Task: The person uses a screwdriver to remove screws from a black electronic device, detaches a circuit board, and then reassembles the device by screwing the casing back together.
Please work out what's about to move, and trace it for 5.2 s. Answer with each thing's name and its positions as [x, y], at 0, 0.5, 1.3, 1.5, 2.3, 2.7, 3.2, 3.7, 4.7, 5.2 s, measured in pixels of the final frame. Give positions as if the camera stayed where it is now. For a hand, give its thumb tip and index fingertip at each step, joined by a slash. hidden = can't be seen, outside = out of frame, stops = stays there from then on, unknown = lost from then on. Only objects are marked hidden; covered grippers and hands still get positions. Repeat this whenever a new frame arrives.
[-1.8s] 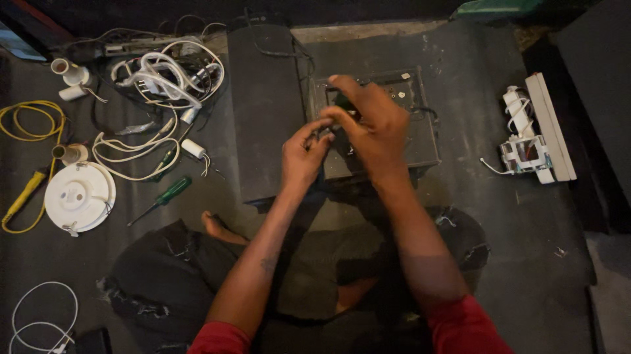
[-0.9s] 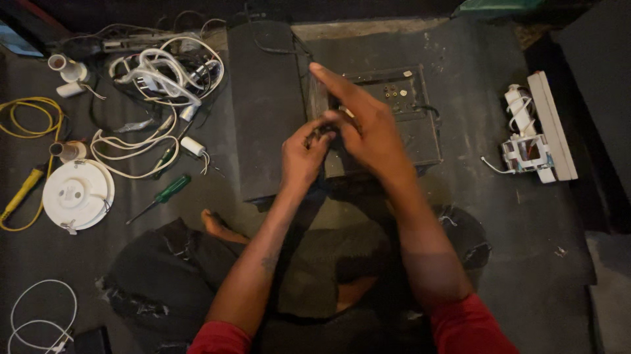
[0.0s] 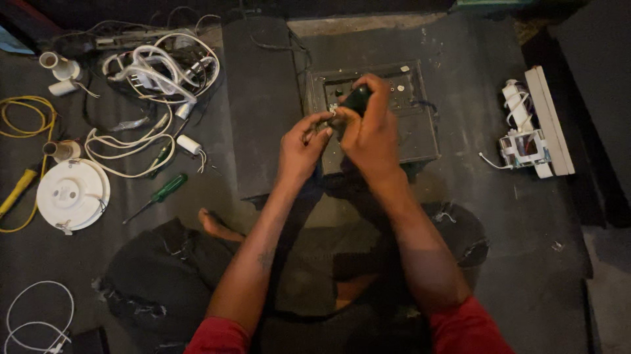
green-handled screwdriver: [350, 105] [339, 104] [343, 116] [329, 135] [339, 128] [328, 137] [324, 132] [406, 93] [385, 88] [391, 87]
left hand: [331, 133]/[330, 117] [330, 132]/[330, 116] [267, 109]/[299, 90] [268, 108]/[302, 89] [266, 107]/[294, 85] [275, 110]/[298, 89] [283, 114]/[300, 87] [327, 126]/[329, 120] [332, 111]/[327, 107] [359, 96]/[360, 87]
right hand: [349, 103]/[359, 78] [341, 105]/[331, 71] [333, 123]/[333, 88] [316, 141]/[318, 120] [327, 135]/[328, 118] [321, 148]/[317, 129] [325, 141]/[321, 121] [388, 100]/[395, 88] [373, 100]/[384, 80] [373, 97]/[376, 86]

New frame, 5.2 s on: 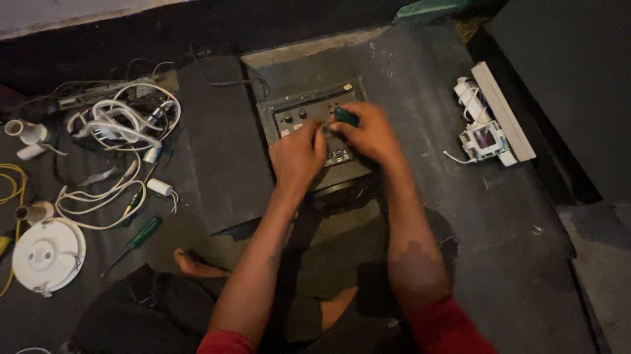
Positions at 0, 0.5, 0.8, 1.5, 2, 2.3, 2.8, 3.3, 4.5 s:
green-handled screwdriver: [346, 117] [340, 125] [342, 123] [340, 128] [345, 125] [345, 124] [370, 104] [356, 109] [348, 111]
left hand: [318, 128]/[318, 120] [302, 121]/[306, 113] [305, 121]/[309, 114] [309, 125]/[314, 117] [311, 126]/[316, 119] [312, 127]/[317, 120] [308, 127]/[312, 121] [313, 128]/[316, 123] [320, 136]/[324, 126]
right hand: [331, 128]/[333, 118] [330, 134]/[329, 124] [331, 135]/[331, 124] [331, 139]/[336, 124] [331, 135]/[339, 121] [331, 135]/[342, 119] [369, 98]/[369, 71] [355, 104]/[350, 83] [351, 103]/[353, 71]

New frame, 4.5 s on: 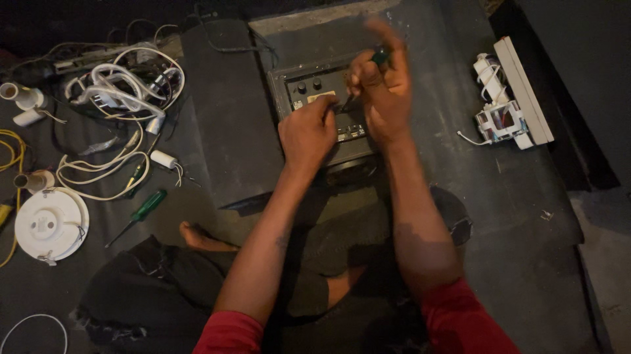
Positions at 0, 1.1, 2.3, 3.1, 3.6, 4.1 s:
green-handled screwdriver: [364, 79] [344, 96] [349, 84] [352, 76] [351, 78] [350, 88]
right hand: [368, 69]/[370, 30] [337, 89]/[322, 45] [331, 87]/[320, 35] [329, 85]/[338, 28] [329, 77]/[347, 26] [352, 81]/[331, 31]

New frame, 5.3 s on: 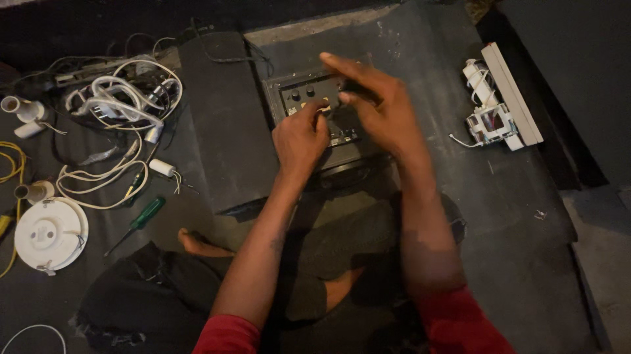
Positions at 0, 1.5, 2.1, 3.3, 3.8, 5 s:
green-handled screwdriver: [349, 95] [356, 89] [351, 83] [392, 75] [381, 84] [387, 88]
left hand: [321, 114]/[324, 101] [322, 112]/[325, 100] [329, 115]/[331, 100] [334, 58]/[350, 46] [330, 47]/[350, 32] [333, 104]/[357, 81]
right hand: [337, 98]/[330, 53] [322, 84]/[354, 47] [333, 90]/[353, 70] [359, 90]/[364, 70] [361, 87]/[368, 77] [371, 92]/[375, 91]

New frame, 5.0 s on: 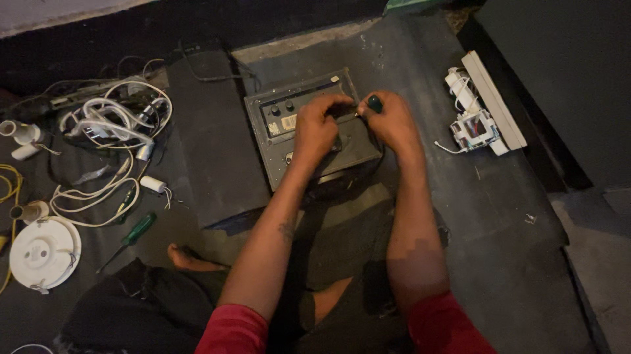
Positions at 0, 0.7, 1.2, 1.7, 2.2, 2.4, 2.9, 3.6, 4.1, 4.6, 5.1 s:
green-handled screwdriver: [375, 104] [392, 89] [389, 88] [381, 83] [362, 86] [365, 85] [366, 92] [358, 94] [362, 97] [371, 89] [359, 83]
left hand: [325, 120]/[347, 99] [347, 119]/[351, 108] stops
right hand: [360, 108]/[364, 107] [390, 69]/[389, 58] [409, 70]/[401, 48] [377, 74]/[384, 41] [344, 98]/[352, 65] [353, 93]/[355, 66] [357, 94]/[358, 46] [331, 93]/[349, 62] [365, 79]/[355, 54] [359, 92]/[359, 42] [349, 94]/[357, 41]

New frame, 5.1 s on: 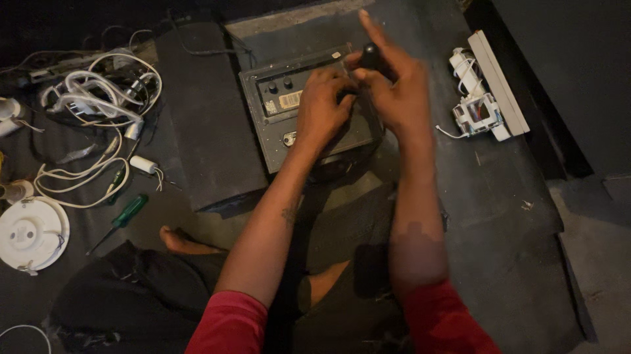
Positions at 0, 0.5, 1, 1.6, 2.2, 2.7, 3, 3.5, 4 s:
green-handled screwdriver: [368, 61] [374, 57] [386, 59] [374, 63] [383, 59] [379, 54] [382, 52] [318, 73] [307, 92]
left hand: [353, 99]/[354, 87] [353, 98]/[354, 89] [351, 98]/[353, 87] [352, 99]/[352, 88] [351, 100]/[352, 91] [354, 101]/[354, 89] [348, 107]/[349, 78] [329, 97]/[307, 55] [322, 104]/[297, 73]
right hand: [356, 73]/[368, 12] [350, 67]/[376, 4] [356, 56]/[387, 33] [367, 66]/[359, 24] [358, 54]/[387, 29] [354, 59]/[394, 20] [354, 54]/[379, 26] [314, 84]/[313, 49] [309, 107]/[297, 67]

